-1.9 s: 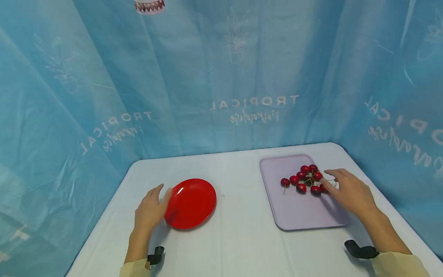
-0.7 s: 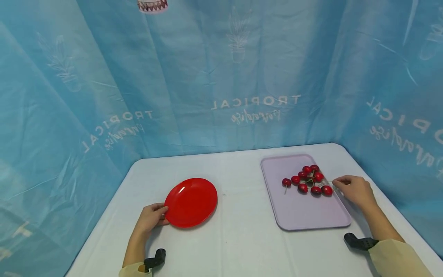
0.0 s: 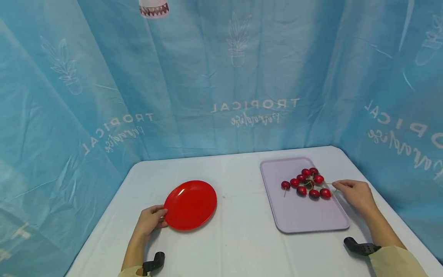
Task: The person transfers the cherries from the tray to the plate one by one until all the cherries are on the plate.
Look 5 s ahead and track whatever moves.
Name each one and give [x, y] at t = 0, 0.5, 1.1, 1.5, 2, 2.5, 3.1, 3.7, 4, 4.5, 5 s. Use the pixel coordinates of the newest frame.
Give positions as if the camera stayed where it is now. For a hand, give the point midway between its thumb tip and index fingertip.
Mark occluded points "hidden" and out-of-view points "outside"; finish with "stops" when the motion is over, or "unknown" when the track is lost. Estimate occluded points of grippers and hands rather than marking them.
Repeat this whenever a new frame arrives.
pair of red cherries joined by stems: [323, 186] [321, 185] [314, 182] [306, 182] [297, 183] [287, 185] [274, 185] [262, 187] [255, 188] [242, 191] [230, 193]
right hand: [337, 183] [335, 181] [328, 178] [319, 178] [309, 178] [299, 179] [284, 181] [271, 181] [265, 182] [251, 185] [237, 187]

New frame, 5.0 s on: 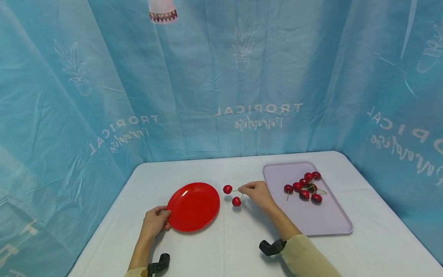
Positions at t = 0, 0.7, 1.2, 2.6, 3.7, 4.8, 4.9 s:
pair of red cherries joined by stems: [233, 195] [217, 198] [204, 198] [188, 213] stops
right hand: [241, 189] [224, 191] [212, 192] [199, 201] [230, 194] [259, 191] [262, 192]

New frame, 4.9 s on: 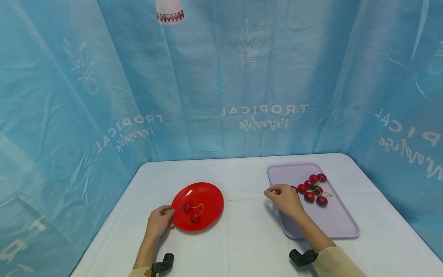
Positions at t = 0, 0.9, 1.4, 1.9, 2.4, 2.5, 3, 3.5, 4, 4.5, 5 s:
single dark red cherry with stem: [294, 189] [294, 189] [294, 189] [293, 190] [287, 188] [285, 188] [278, 185] [267, 187] [259, 187] [249, 189] [236, 191]
right hand: [267, 193] [291, 195] [295, 200] [296, 201] [294, 199] [293, 199] [286, 196] [274, 196] [266, 197] [255, 199] [243, 200]

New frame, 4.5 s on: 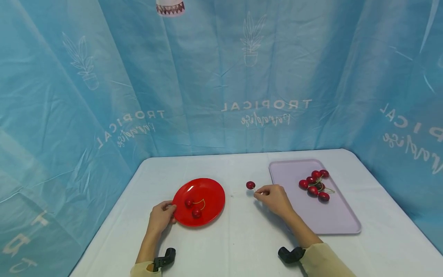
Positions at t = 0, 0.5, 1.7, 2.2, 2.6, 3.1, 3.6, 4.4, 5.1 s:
single dark red cherry with stem: [251, 185] [238, 187] [208, 193] [199, 199] stops
right hand: [256, 195] [244, 196] [214, 199] [206, 202] [207, 204] [216, 200] [222, 196] [242, 191] [262, 188]

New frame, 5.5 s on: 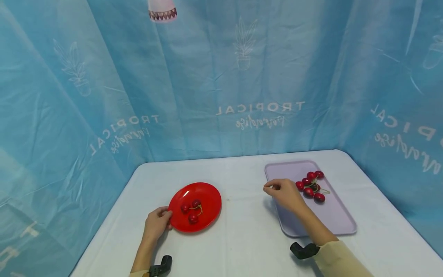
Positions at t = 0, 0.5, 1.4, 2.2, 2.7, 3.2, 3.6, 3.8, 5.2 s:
pair of red cherries joined by stems: [304, 189] [304, 189] [304, 189] [304, 189] [303, 189] [294, 189] [284, 189] [278, 189] [240, 190]
right hand: [265, 189] [277, 187] [300, 180] [316, 182] [317, 183] [307, 181] [295, 181] [290, 181] [249, 182]

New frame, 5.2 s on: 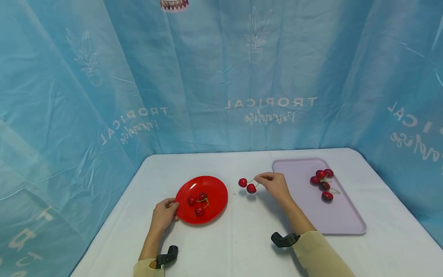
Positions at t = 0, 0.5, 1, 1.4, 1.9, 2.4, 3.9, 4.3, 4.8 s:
pair of red cherries joined by stems: [247, 185] [235, 189] [223, 196] [216, 200] [210, 202] stops
right hand: [257, 178] [244, 181] [232, 187] [225, 191] [221, 198] [226, 196] [269, 189] [278, 191] [293, 191]

